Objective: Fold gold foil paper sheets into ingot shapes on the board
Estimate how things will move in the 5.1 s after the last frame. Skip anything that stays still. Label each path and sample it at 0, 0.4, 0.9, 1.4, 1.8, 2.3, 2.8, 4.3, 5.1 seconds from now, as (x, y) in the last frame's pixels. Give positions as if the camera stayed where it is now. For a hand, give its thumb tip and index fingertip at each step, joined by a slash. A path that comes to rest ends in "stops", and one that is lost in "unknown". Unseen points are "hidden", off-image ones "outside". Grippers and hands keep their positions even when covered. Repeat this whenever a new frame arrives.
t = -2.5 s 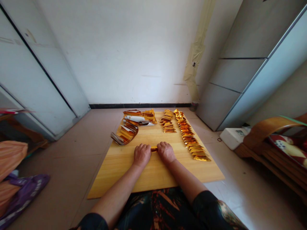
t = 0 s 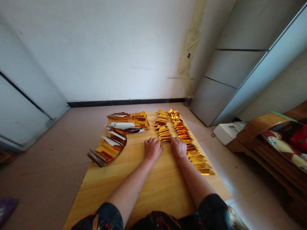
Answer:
left hand: (161, 144)/(160, 145) (161, 145)/(160, 144) (149, 149)/(149, 150) (116, 153)/(112, 152) (114, 153)/(115, 156) (117, 154)/(116, 154) (113, 154)/(116, 157) (142, 162)/(141, 162) (142, 167)/(142, 155)
right hand: (173, 141)/(172, 142) (172, 141)/(172, 141) (158, 152)/(158, 154) (157, 154)/(157, 156) (160, 154)/(160, 155) (160, 153)/(159, 155) (160, 153)/(160, 155) (158, 161)/(152, 153) (156, 156)/(156, 146)

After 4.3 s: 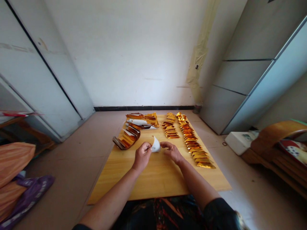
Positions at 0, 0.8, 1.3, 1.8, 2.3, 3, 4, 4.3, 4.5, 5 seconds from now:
gold foil sheet with white back: (155, 145) (158, 151) (159, 151) (159, 152) (158, 150) stops
left hand: (151, 149)/(151, 149) (151, 155)/(151, 147) (147, 161)/(157, 158) (152, 158)/(157, 156) (155, 154)/(155, 155) (152, 150)/(151, 142) (154, 149)/(154, 143) (153, 148)/(154, 144) (152, 148)/(154, 143) (155, 150)/(155, 150)
right hand: (164, 152)/(160, 145) (163, 150)/(163, 142) (164, 150)/(162, 148) (164, 151)/(163, 150) (167, 151)/(163, 148) (162, 145)/(161, 146) (162, 143)/(162, 144) stops

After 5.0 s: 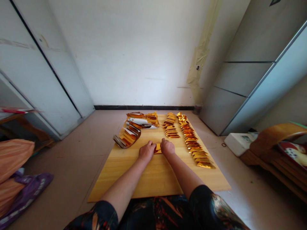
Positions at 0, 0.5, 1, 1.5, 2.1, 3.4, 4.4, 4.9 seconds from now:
left hand: (155, 149)/(155, 150) (155, 148)/(156, 149) (154, 152)/(157, 147) (152, 153)/(156, 147) (152, 152)/(156, 146) (149, 153)/(156, 146) (148, 154)/(155, 146) (156, 157)/(156, 146)
right hand: (163, 142)/(163, 143) (165, 144)/(165, 143) (163, 151)/(161, 152) (154, 152)/(161, 147) (163, 153)/(165, 150) (158, 152)/(155, 153) (162, 153)/(159, 152) (166, 153)/(163, 151)

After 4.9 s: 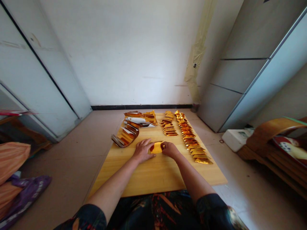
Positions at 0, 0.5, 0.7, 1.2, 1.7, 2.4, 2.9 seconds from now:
left hand: (155, 155)/(154, 144) (154, 155)/(153, 150) (153, 155)/(153, 148) (154, 159)/(154, 151) (155, 157)/(154, 152) (155, 152)/(155, 152) (151, 147)/(153, 147)

